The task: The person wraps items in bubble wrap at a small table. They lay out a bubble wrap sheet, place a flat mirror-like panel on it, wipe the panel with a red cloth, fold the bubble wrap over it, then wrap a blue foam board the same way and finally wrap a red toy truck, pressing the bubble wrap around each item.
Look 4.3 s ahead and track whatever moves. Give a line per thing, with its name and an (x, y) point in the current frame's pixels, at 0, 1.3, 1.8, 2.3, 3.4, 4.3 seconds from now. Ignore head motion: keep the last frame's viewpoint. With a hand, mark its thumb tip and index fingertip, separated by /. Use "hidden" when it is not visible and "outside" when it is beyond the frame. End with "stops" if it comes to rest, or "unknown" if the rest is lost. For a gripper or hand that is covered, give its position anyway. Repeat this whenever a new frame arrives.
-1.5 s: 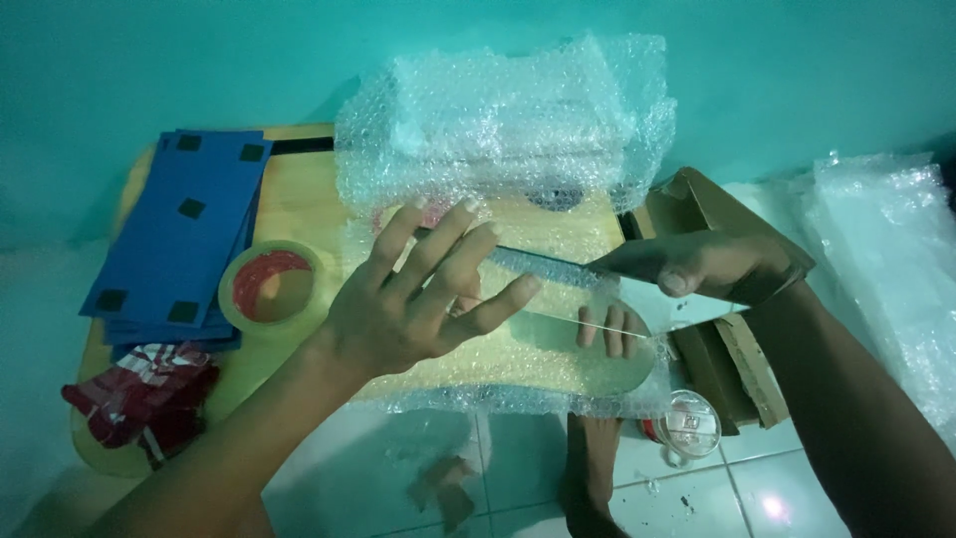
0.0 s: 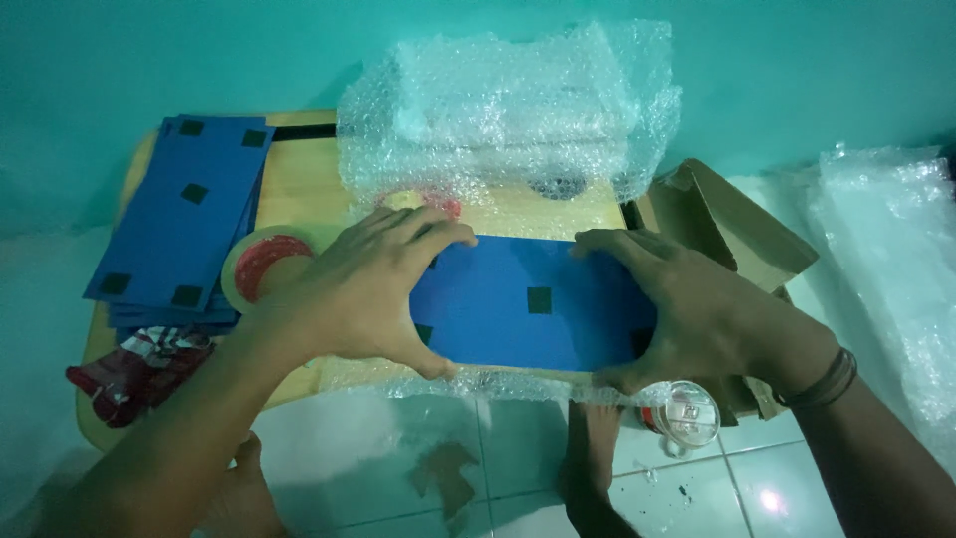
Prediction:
mirror panel with blue foam backing: (535, 303) (522, 313) stops
left hand: (441, 379)/(466, 240) (451, 377)/(460, 263) (454, 379)/(460, 269) (459, 383)/(465, 265) (446, 374)/(449, 263) (427, 369)/(452, 260)
right hand: (621, 397)/(581, 247) (595, 387)/(574, 255) (592, 381)/(572, 259) (591, 379)/(574, 257) (616, 377)/(595, 262) (650, 384)/(615, 258)

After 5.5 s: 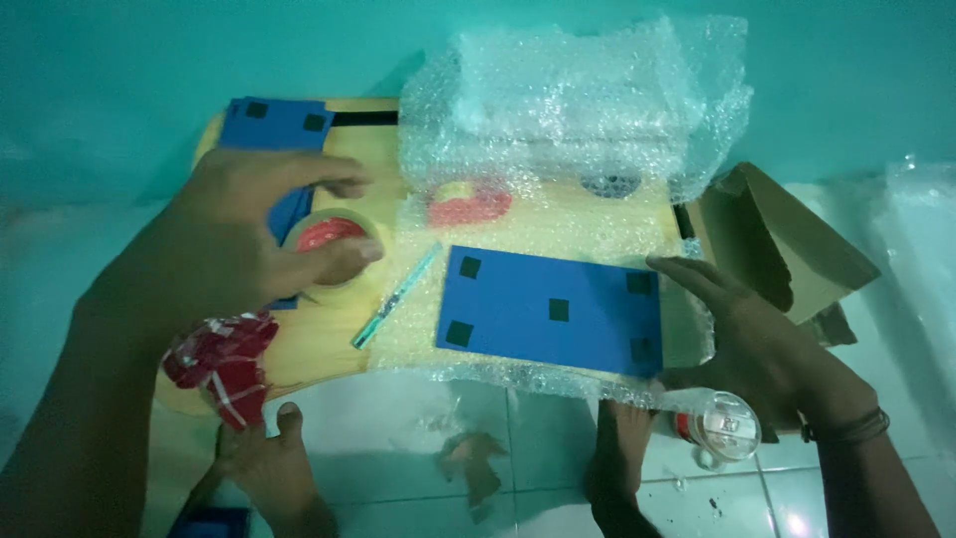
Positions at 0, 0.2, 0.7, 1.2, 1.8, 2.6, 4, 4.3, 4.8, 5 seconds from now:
mirror panel with blue foam backing: (554, 311) (556, 311) (567, 308) (563, 299) (557, 310) (557, 313) (569, 327) (526, 299) (536, 299) (547, 298)
red plaid cloth: (224, 363) (224, 363) (224, 363) (220, 333) (458, 306) (520, 276) (563, 268) (599, 310) (612, 292) (651, 368)
left hand: (360, 267)/(356, 181) (328, 300)/(322, 256) (265, 285)/(265, 265) (251, 367)/(243, 294) (454, 298)/(475, 273) (474, 281)/(511, 259) (575, 291)/(613, 285) (620, 340)/(655, 340) (648, 323)/(683, 316) (623, 346)/(663, 366)
right hand: (669, 395)/(648, 261) (659, 399)/(647, 266) (660, 383)/(639, 283) (353, 388)/(361, 343) (659, 395)/(656, 266) (664, 390)/(656, 269) (663, 383)/(664, 252) stops

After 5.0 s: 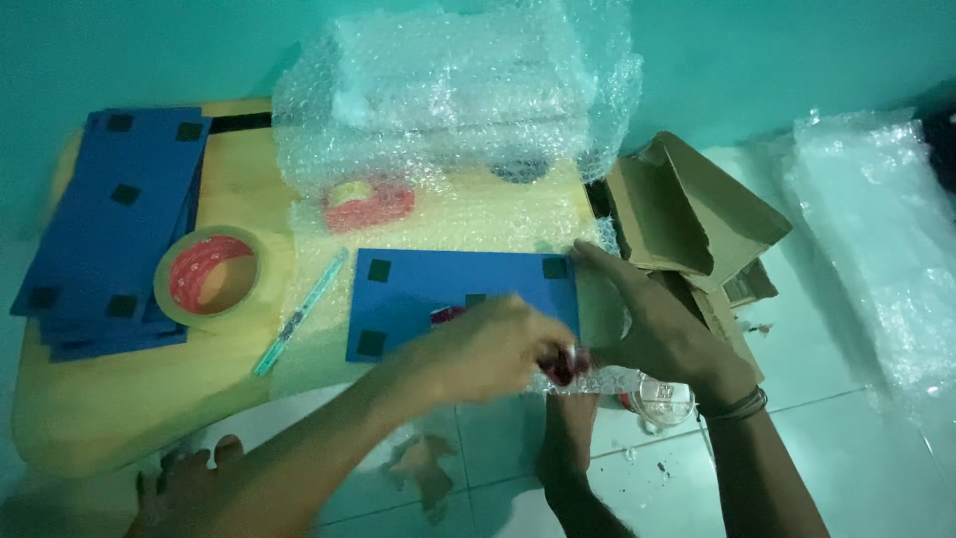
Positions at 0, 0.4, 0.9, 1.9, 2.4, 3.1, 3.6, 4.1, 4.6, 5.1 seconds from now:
mirror panel with blue foam backing: (463, 296) (436, 301) (459, 309) (460, 312) (492, 312) (489, 313) (491, 312) (457, 315) (447, 317) (449, 322)
red plaid cloth: (556, 359) (501, 280) (407, 310) (381, 345) (390, 293) (399, 279) (400, 286) (282, 320) (28, 410) outside
left hand: (540, 336)/(579, 351) (540, 307)/(576, 303) (430, 343)/(489, 350) (398, 391)/(444, 382) (462, 330)/(486, 325) (442, 318)/(464, 321) (444, 325)/(478, 331) (325, 315)/(375, 292) (130, 360)/(149, 353) (249, 218)/(268, 204)
right hand: (587, 361)/(578, 240) (578, 367)/(571, 247) (580, 374)/(573, 248) (582, 382)/(577, 259) (581, 383)/(574, 260) (583, 370)/(582, 258) (586, 378)/(582, 258) (584, 385)/(575, 257) stops

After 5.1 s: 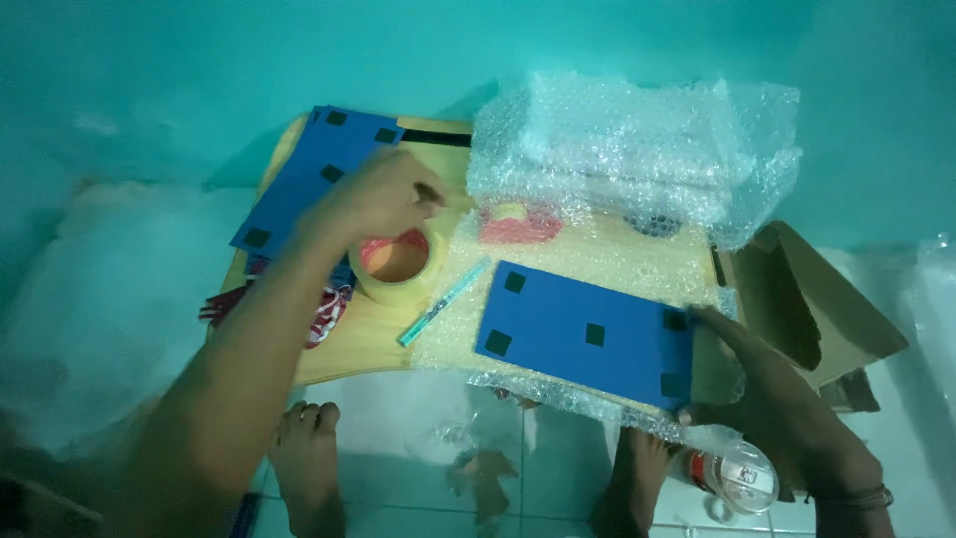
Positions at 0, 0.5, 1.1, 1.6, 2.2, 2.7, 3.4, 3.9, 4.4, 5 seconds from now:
red tape dispenser: (518, 223) (524, 226) (400, 201) (525, 328) (533, 334) (534, 335) (539, 344) (541, 346) (411, 150) (424, 175)
left hand: (420, 211)/(435, 202) (453, 223)/(459, 216) (370, 237)/(374, 180) (477, 343)/(510, 299) (492, 342)/(529, 305) (477, 335)/(519, 292) (475, 344)/(518, 298) (479, 342)/(517, 295) (390, 176)/(378, 134) (400, 198)/(379, 152)
right hand: (683, 427)/(690, 307) (682, 430)/(690, 310) (699, 402)/(702, 318) (549, 368)/(563, 320) (567, 371)/(574, 378) (613, 374)/(626, 392) (600, 382)/(618, 397) (625, 366)/(650, 394) (622, 397)/(617, 383) (620, 407)/(615, 391)

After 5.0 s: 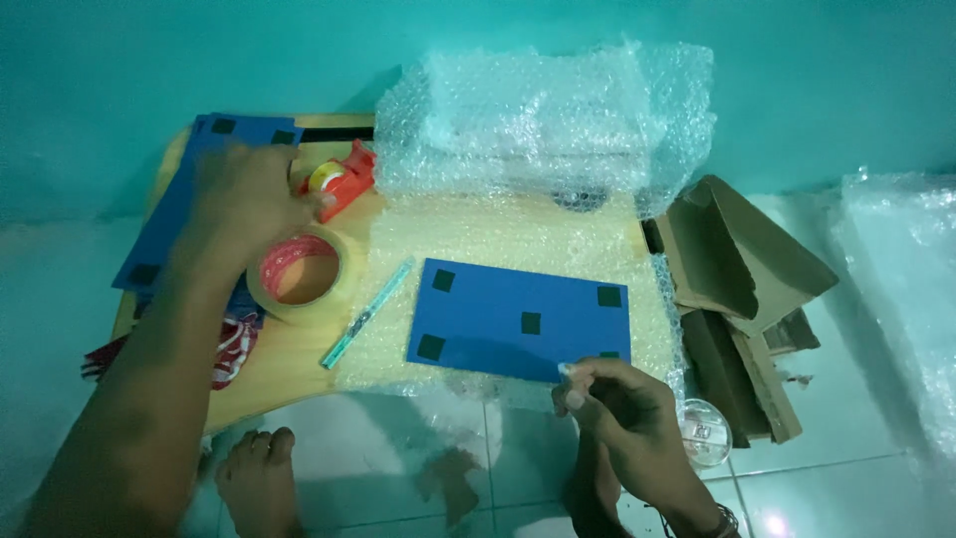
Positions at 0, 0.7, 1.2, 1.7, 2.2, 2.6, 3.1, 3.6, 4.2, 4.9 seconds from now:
bubble wrap sheet: (520, 254) (520, 254) (527, 255) (529, 258) (528, 258) (527, 253) (527, 256) (528, 250) (530, 250) (543, 252)
left hand: (323, 209)/(293, 161) (437, 401)/(448, 366) (445, 373)/(452, 367) (446, 342)/(438, 357) (438, 339)/(437, 341) (431, 346)/(438, 331) (432, 348)/(437, 328) (478, 373)/(479, 369) (584, 324)/(584, 310) (563, 334)/(549, 343)
right hand: (573, 399)/(567, 382) (569, 442)/(597, 382) (582, 425)/(597, 371) (586, 377)/(606, 305) (620, 381)/(618, 328) (516, 509)/(527, 487) (572, 438)/(577, 369) (601, 405)/(584, 350) (593, 400)/(599, 327) (589, 382)/(601, 309)

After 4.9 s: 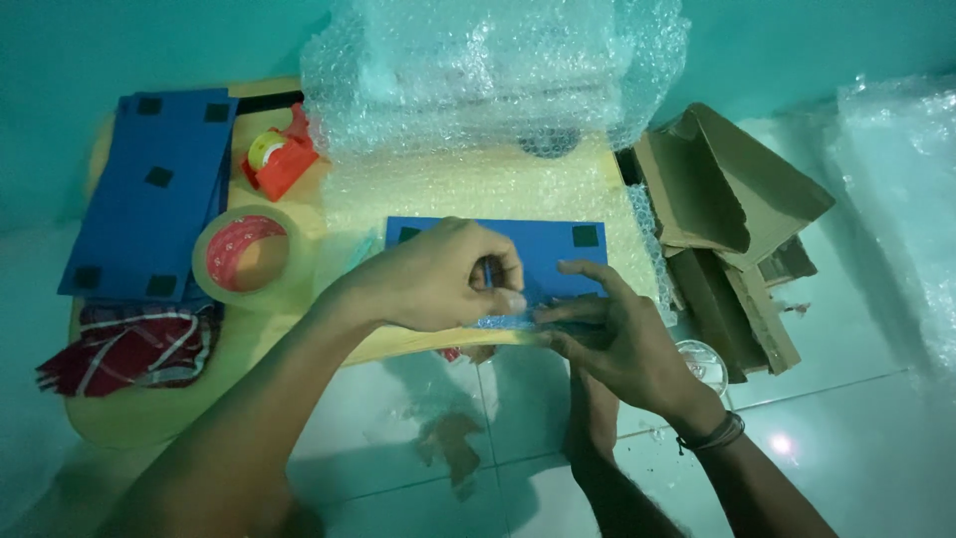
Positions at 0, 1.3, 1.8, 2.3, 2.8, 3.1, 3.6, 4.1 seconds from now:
left hand: (512, 293)/(498, 304) (500, 311)/(496, 248) (504, 280)/(496, 245) (505, 328)/(511, 269) (467, 312)/(470, 296) (469, 396)/(469, 326) (403, 380)/(391, 305) (391, 379)/(377, 303)
right hand: (551, 339)/(559, 261) (547, 333)/(559, 255) (548, 334)/(558, 251) (548, 335)/(554, 253) (568, 358)/(588, 326) (503, 426)/(510, 351) (580, 368)/(606, 316) (567, 362)/(588, 312)

